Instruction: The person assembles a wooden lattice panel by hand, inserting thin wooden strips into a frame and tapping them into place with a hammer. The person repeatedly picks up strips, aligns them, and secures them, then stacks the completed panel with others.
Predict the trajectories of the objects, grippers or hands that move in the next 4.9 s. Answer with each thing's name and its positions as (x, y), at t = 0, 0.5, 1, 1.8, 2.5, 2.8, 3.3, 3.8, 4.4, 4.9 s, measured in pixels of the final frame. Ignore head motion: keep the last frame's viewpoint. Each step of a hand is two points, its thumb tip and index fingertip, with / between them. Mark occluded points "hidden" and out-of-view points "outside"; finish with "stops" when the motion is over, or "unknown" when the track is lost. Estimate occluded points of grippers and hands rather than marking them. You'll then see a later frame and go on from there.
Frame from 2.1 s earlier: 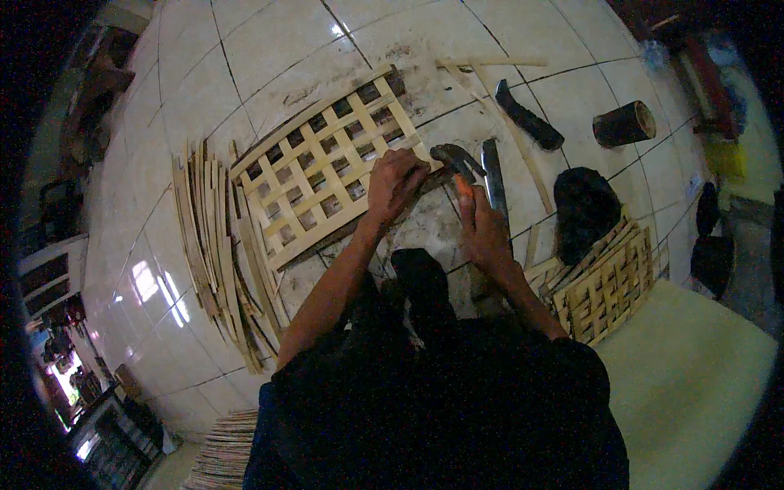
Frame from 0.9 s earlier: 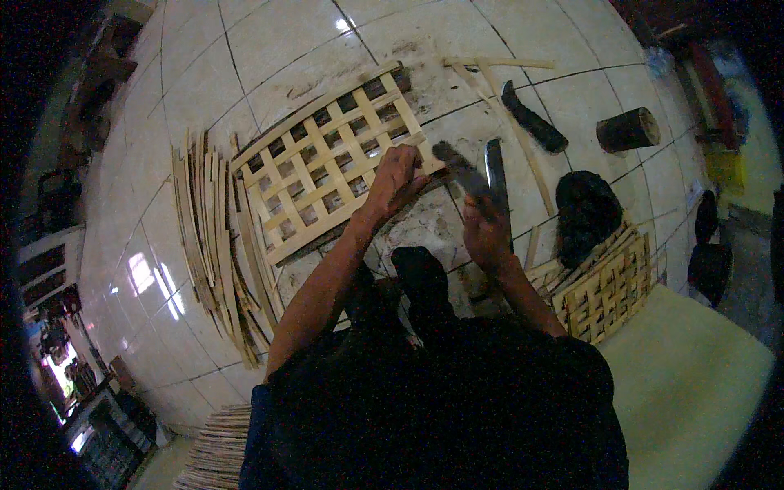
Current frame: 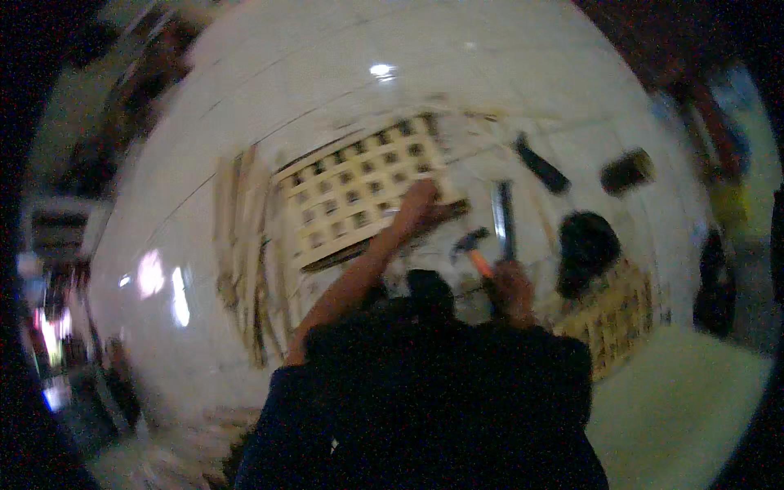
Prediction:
claw hammer with orange and green handle: (483, 265) (460, 267) stops
left hand: (447, 210)/(433, 198) (351, 240)/(340, 231) (315, 254)/(311, 250) (337, 255)/(327, 244) (312, 243)/(308, 239) (319, 225)/(324, 229) (318, 226)/(324, 231) (327, 226)/(331, 227) (364, 257)/(375, 258) (378, 257)/(389, 260)
right hand: (492, 273)/(498, 275) (553, 264)/(556, 265) (561, 262)/(564, 259) (457, 234)/(455, 223) (433, 227)/(427, 214) (368, 241)/(360, 226) (348, 248)/(341, 235) (353, 247)/(342, 236) (374, 242)/(373, 211) (381, 252)/(376, 224)

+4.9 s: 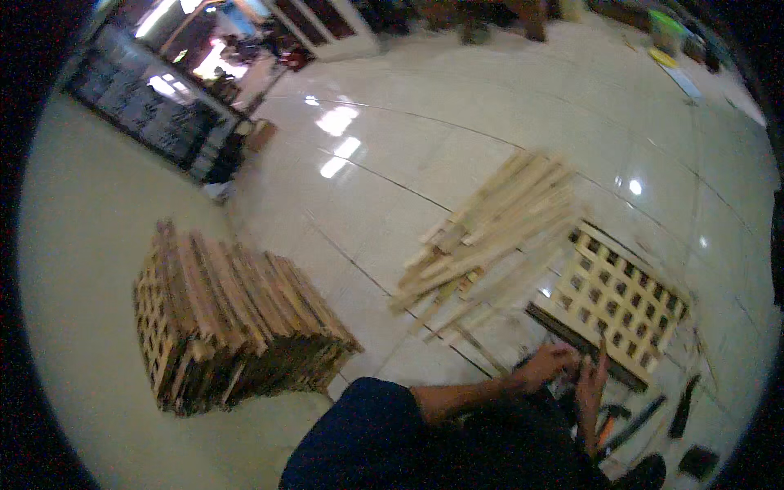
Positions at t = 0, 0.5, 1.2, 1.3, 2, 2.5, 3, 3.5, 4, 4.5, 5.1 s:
claw hammer with orange and green handle: (606, 428) (606, 428) (618, 418) (622, 409) (600, 353) (568, 328) (579, 332) (571, 323) (565, 320) (566, 329) (605, 419)
left hand: (574, 354)/(575, 362) (533, 289)/(534, 283) (542, 304)/(545, 298) (541, 304)/(544, 298) (543, 307)/(546, 303) (543, 309)/(544, 303) (537, 293)/(540, 288) (539, 295)/(539, 291) (539, 297)/(538, 293) (536, 297)/(535, 292) (559, 306)/(560, 293)
right hand: (586, 357)/(602, 336) (610, 444)/(617, 443) (603, 440)/(599, 443) (605, 433)/(601, 436) (586, 374)/(592, 366) (561, 347)/(565, 354) (575, 353)/(577, 355) (567, 343)/(571, 345) (563, 345)/(567, 341) (557, 348)/(563, 343) (584, 430)/(591, 428)

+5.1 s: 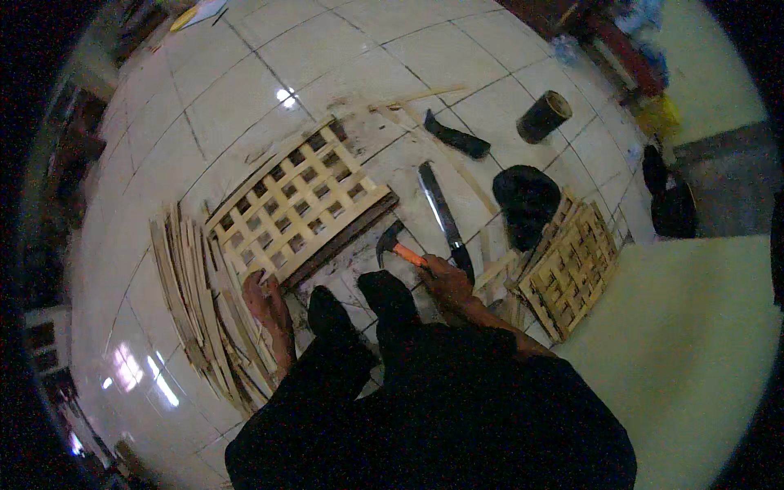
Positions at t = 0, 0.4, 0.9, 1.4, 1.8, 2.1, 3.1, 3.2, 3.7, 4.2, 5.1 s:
claw hammer with orange and green handle: (409, 255) (415, 252) (415, 252) (415, 252) (415, 252) (415, 252) (415, 252) (415, 252) (419, 254) (371, 238) (375, 233)
left hand: (271, 277)/(260, 271) (306, 258)/(297, 246) (311, 258)/(302, 246) (325, 249)/(314, 235) (346, 261)/(337, 248) (353, 263)/(350, 254) (359, 252)/(362, 250) (349, 246)/(349, 244) (339, 227)/(335, 224) (343, 229)/(338, 224) (327, 234)/(307, 214)
right hand: (423, 271)/(426, 261) (497, 217)/(498, 209) (536, 193)/(543, 185) (552, 195)/(561, 196) (547, 194)/(550, 194) (543, 194)/(547, 192) (379, 271)/(371, 253) (395, 257)/(392, 246) (434, 270)/(434, 256) (387, 253)/(389, 242) (383, 250)/(387, 242)

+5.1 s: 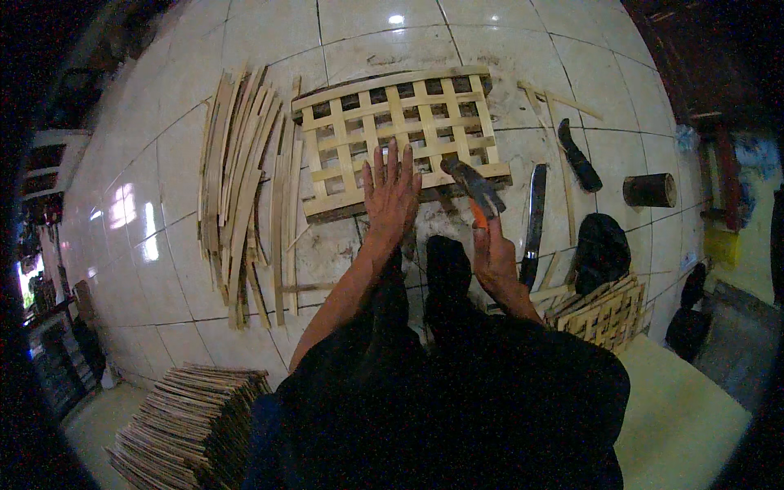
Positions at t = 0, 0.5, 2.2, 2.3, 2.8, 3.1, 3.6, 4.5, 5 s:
claw hammer with orange and green handle: (480, 208) (465, 218) (486, 240) stops
left hand: (415, 177)/(407, 148) (415, 177)/(408, 147) (408, 253)/(413, 241) (414, 252)/(418, 241) (419, 252)/(421, 246) (420, 251)/(422, 244) (418, 253)/(421, 245) (386, 211)/(388, 200) (379, 193)/(377, 186)
right hand: (476, 227)/(478, 220) (470, 234)/(475, 228) (600, 245)/(602, 243) (602, 241)/(604, 240) (609, 241)/(612, 241) (611, 243)/(613, 243) (611, 238)/(614, 238) (494, 244)/(502, 231) (486, 256)/(490, 248)

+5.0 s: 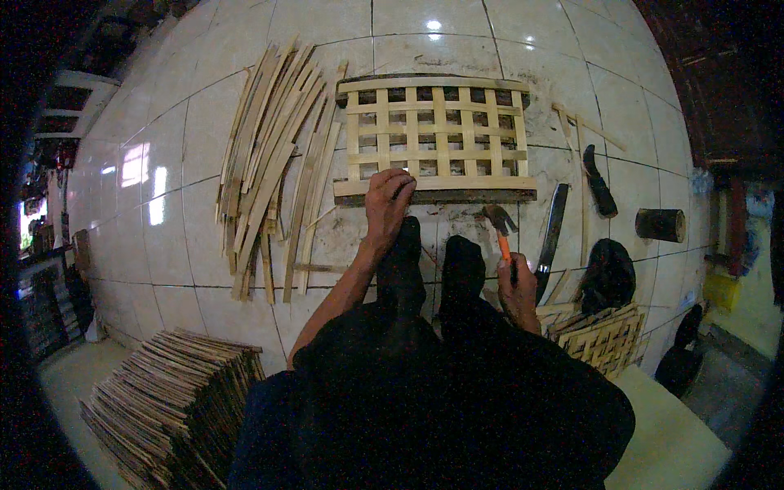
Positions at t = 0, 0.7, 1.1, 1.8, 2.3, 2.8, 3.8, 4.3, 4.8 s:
claw hammer with orange and green handle: (505, 245) (449, 207) (445, 213) (444, 208) (451, 191) (572, 246) (572, 253) stops
long steel machete: (552, 236) (552, 236) (552, 236) (552, 236) (552, 236) (552, 236) (538, 266) (513, 246) (513, 247)
left hand: (410, 186)/(409, 179) (409, 187)/(408, 178) (387, 164)/(377, 136) (391, 165)/(380, 135) (392, 164)/(382, 134) (410, 177)/(412, 151) (444, 181)/(452, 163) (454, 181)/(462, 162) (457, 192)/(462, 172)
right hand: (503, 263)/(506, 256) (453, 223)/(458, 220) (449, 230)/(453, 222) (449, 223)/(454, 227) (452, 216)/(461, 201) (567, 259)/(575, 257) (504, 311)/(525, 290) (493, 301)/(502, 268) (492, 306)/(505, 271)

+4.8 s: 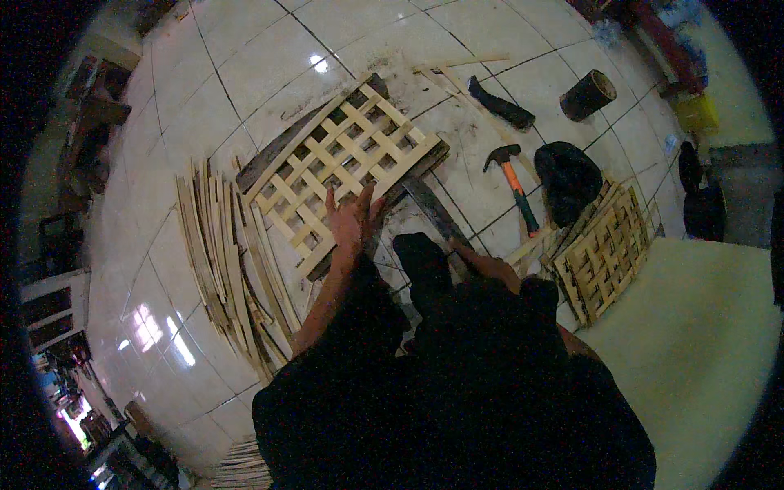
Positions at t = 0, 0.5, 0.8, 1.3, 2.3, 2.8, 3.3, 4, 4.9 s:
claw hammer with orange and green handle: (513, 181) (513, 181) (513, 181) (513, 181) (523, 184) (479, 160) (333, 106) (371, 96) (328, 122)
woven wooden lattice panel: (339, 169) (335, 165) (324, 163) (308, 164) (333, 188) (326, 183) (323, 185) (324, 181) (331, 179)
long steel machete: (440, 217) (435, 216) (426, 224) (491, 216) stops
left hand: (377, 200)/(369, 181) (373, 198)/(365, 179) (356, 189)/(350, 169) (264, 115)/(263, 97) (299, 149)/(296, 139) (307, 140)/(294, 119) (332, 146)/(304, 130) (335, 145)/(307, 128) (277, 203)/(282, 207)
right hand: (467, 275)/(458, 239) (452, 268)/(447, 229) (468, 280)/(454, 249) (504, 264)/(504, 232) (540, 222)/(546, 204) (492, 192)/(499, 181) (362, 119)/(369, 111) (385, 108)/(395, 109) (343, 131)/(352, 124)

